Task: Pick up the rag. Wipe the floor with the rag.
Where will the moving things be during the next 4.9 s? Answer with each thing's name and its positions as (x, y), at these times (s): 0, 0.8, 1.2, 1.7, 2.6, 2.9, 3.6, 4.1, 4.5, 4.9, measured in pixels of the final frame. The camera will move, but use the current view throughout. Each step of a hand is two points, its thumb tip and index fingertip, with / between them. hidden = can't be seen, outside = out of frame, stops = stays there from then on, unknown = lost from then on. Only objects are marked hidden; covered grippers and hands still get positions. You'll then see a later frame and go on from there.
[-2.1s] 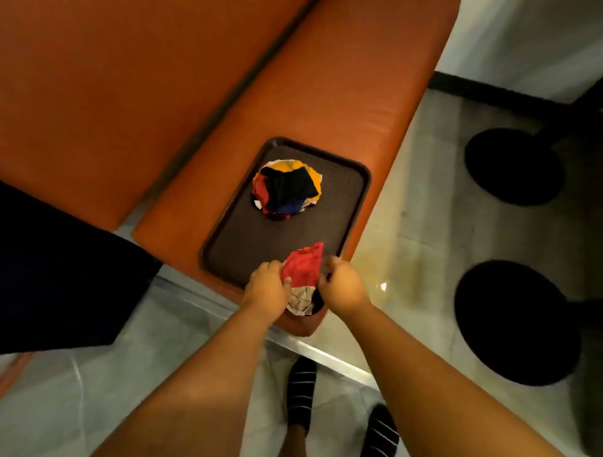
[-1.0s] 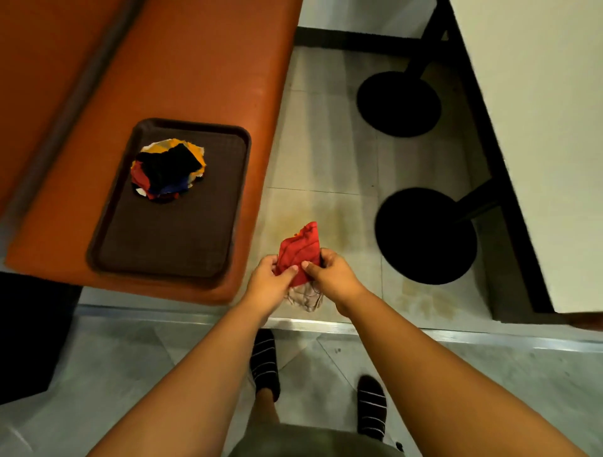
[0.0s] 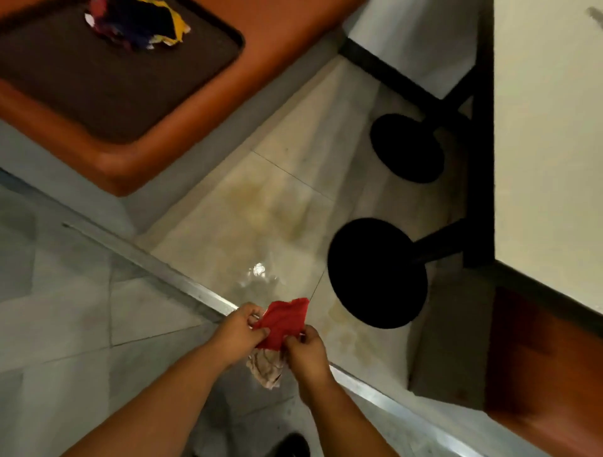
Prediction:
red and beige rag: (276, 337) (349, 330) (361, 360) (354, 359) (352, 350) (352, 352) (357, 337) (347, 345) (348, 346) (352, 350)
left hand: (266, 333)/(266, 320) (346, 328)/(342, 319) (346, 342)/(351, 336) (345, 308)/(351, 297) (345, 316)/(350, 299) (351, 320)/(353, 300) (361, 304)/(365, 288) stops
right hand: (287, 342)/(285, 330) (354, 336)/(352, 328) (363, 361)/(379, 350) (344, 364)/(356, 350) (344, 351)/(355, 336) (343, 355)/(355, 341) (349, 336)/(361, 324) (338, 351)/(349, 336) (339, 350)/(353, 336) (342, 354)/(355, 339)

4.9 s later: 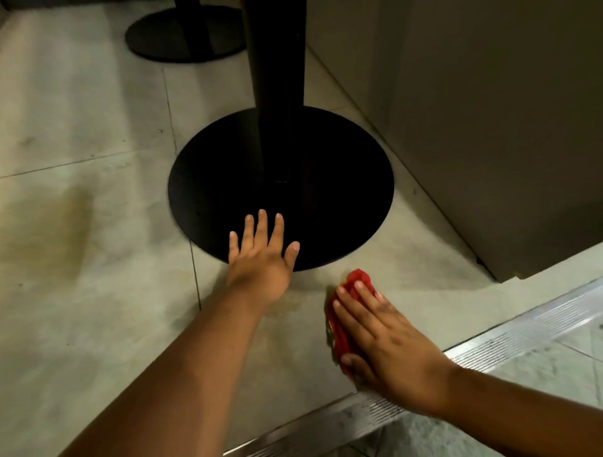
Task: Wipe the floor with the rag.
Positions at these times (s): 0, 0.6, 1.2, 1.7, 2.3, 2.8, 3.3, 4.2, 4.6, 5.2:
red and beige rag: (351, 323) (353, 279) (382, 293) (386, 299) (374, 263) (365, 270) (342, 295) (297, 320) (291, 323) (283, 366)
left hand: (292, 239)/(276, 210) (293, 239)/(277, 211) (292, 241)/(277, 212) (292, 241)/(276, 212) (294, 240)/(276, 211) (291, 241)/(276, 213) (287, 240)/(274, 213) (221, 402)/(195, 344) (200, 401)/(162, 352) (203, 401)/(166, 350)
right hand: (344, 351)/(340, 299) (342, 294)/(341, 249) (373, 318)/(369, 273) (376, 322)/(372, 277) (361, 282)/(364, 241) (360, 285)/(360, 245) (336, 320)/(335, 274) (287, 347)/(284, 297) (277, 348)/(281, 295) (275, 399)/(268, 341)

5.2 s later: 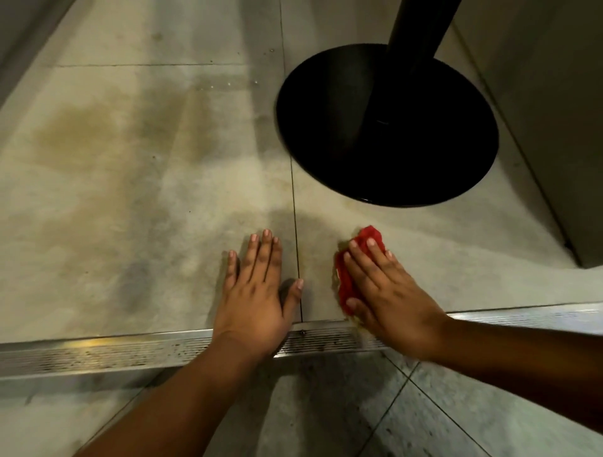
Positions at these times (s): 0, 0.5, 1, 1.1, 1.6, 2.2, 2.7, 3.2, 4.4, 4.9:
red and beige rag: (360, 276) (354, 236) (353, 233) (348, 271) (345, 269) (348, 229) (333, 236) (326, 272) (321, 215) (330, 253)
right hand: (350, 297)/(349, 254) (343, 251)/(346, 213) (341, 246)/(347, 208) (337, 294)/(339, 250) (339, 290)/(335, 250) (338, 245)/(343, 209) (323, 259)/(327, 219) (320, 299)/(318, 255) (310, 231)/(317, 194) (319, 275)/(323, 232)

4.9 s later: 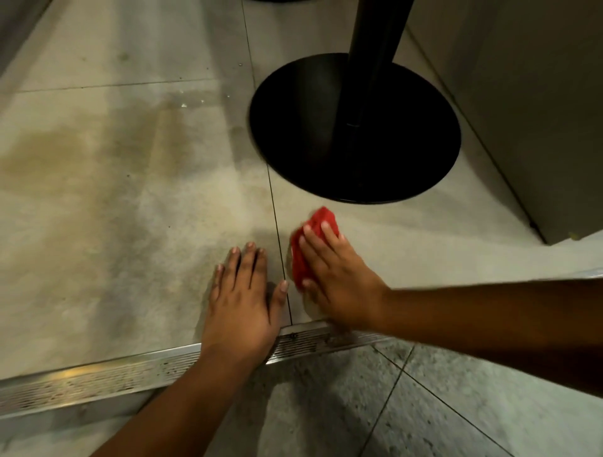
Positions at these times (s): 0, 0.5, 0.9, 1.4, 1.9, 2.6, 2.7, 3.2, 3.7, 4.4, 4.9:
red and beige rag: (314, 254) (331, 283) (342, 272) (342, 278) (330, 271) (311, 231) (312, 265) (299, 248) (290, 230) (296, 246) (296, 220)
right hand: (305, 277)/(305, 235) (327, 311)/(320, 265) (338, 299)/(332, 255) (337, 303)/(332, 261) (319, 293)/(319, 246) (298, 251)/(302, 212) (302, 290)/(301, 247) (288, 273)/(290, 232) (277, 251)/(280, 212) (286, 271)/(286, 230) (286, 239)/(288, 202)

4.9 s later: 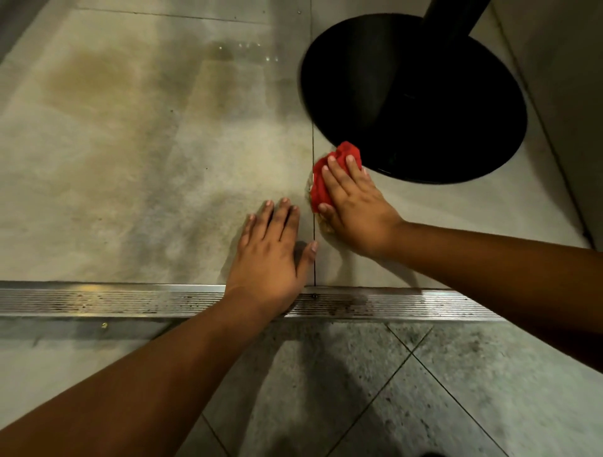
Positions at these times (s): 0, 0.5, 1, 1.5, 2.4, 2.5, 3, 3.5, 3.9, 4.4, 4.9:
red and beige rag: (334, 185) (337, 184) (337, 213) (329, 217) (329, 230) (331, 200) (323, 195) (335, 238) (310, 219) (299, 222) (296, 226)
left hand: (313, 241)/(296, 205) (313, 240)/(295, 203) (313, 240)/(295, 203) (309, 241)/(295, 204) (304, 243)/(294, 204) (303, 243)/(295, 204) (305, 240)/(291, 203) (322, 233)/(294, 185) (349, 202)/(330, 167) (336, 216)/(318, 178) (331, 219)/(316, 182)
right hand: (321, 202)/(329, 165) (323, 197)/(332, 160) (323, 231)/(331, 191) (325, 241)/(322, 199) (314, 253)/(321, 208) (317, 219)/(326, 178) (309, 214)/(316, 172) (356, 233)/(353, 192) (374, 230)/(375, 196) stops

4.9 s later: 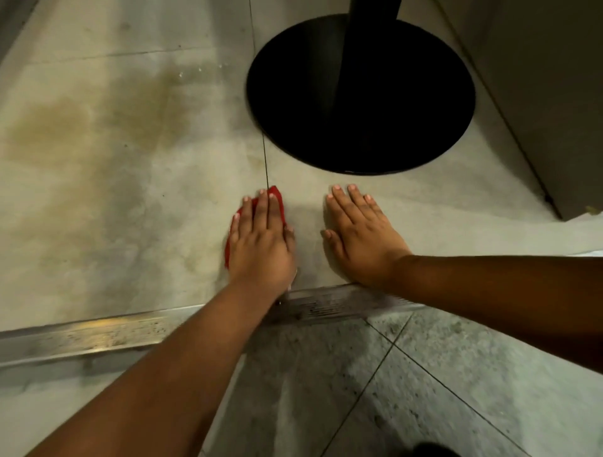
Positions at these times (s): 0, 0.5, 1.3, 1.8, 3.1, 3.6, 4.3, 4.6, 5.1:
red and beige rag: (256, 236) (270, 237) (269, 220) (260, 218) (244, 260) (232, 259) (211, 224) (221, 260) (226, 251)
left hand: (285, 225)/(267, 191) (305, 230)/(290, 194) (299, 214)/(285, 179) (289, 212)/(273, 178) (269, 257)/(263, 216) (255, 254)/(250, 215) (230, 215)/(222, 180) (242, 253)/(234, 216) (248, 243)/(236, 208)
right hand: (327, 227)/(330, 192) (328, 227)/(330, 191) (327, 226)/(331, 188) (327, 226)/(331, 189) (291, 222)/(298, 184) (291, 221)/(299, 184) (272, 219)/(282, 184) stops

